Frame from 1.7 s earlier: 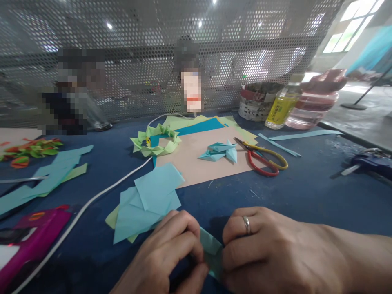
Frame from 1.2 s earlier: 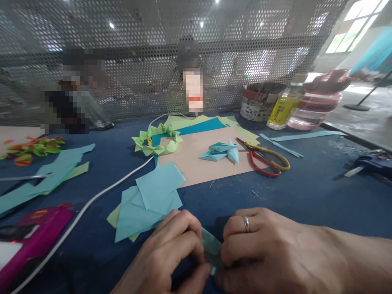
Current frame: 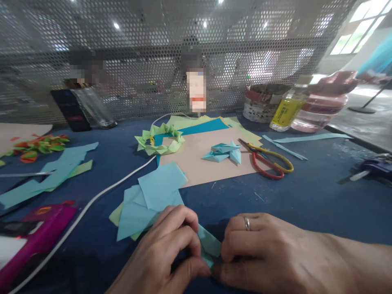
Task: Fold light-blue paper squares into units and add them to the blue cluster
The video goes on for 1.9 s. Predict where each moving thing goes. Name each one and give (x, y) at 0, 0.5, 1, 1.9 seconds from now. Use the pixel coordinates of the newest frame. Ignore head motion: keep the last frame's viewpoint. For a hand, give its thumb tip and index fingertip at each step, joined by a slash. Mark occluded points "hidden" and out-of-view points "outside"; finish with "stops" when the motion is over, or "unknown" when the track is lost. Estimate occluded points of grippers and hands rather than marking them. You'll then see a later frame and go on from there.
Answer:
left hand: (197, 253)/(193, 264) (200, 251)/(194, 263) (194, 248)/(196, 258) (185, 243)/(188, 253)
right hand: (238, 291)/(218, 286) outside/(222, 284) outside/(231, 288) outside

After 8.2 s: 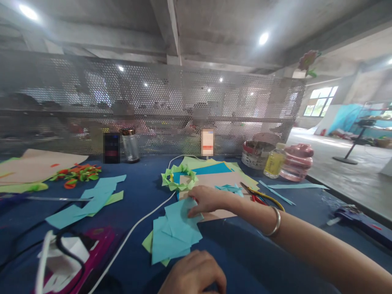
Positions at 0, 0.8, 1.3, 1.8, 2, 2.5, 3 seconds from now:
light-blue paper square: (182, 216) (226, 220) (226, 215) (226, 215) (226, 220) (224, 227) (216, 248)
left hand: (222, 288)/outside (214, 267)/(222, 243) (201, 229)/(200, 211) (206, 242)/(216, 221) (193, 232)/(195, 219) (204, 214)/(200, 205) (213, 234)/(205, 222)
right hand: (187, 208)/(186, 200) (236, 209)/(229, 199) (236, 205)/(229, 201) (237, 204)/(230, 199) (236, 207)/(229, 202) (235, 212)/(227, 206) (235, 212)/(237, 221)

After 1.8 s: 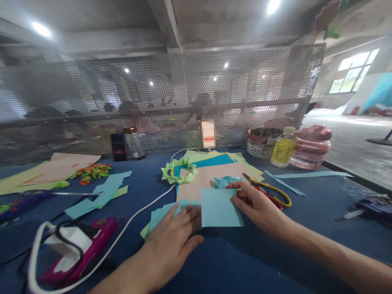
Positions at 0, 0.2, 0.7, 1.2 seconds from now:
light-blue paper square: (220, 207) (221, 212) (218, 220) (207, 240)
left hand: (200, 234)/(211, 213) (188, 224)/(192, 211) (194, 206)/(195, 197) (202, 226)/(199, 214)
right hand: (232, 196)/(226, 191) (231, 199)/(225, 193) (230, 204)/(222, 198) (229, 204)/(231, 214)

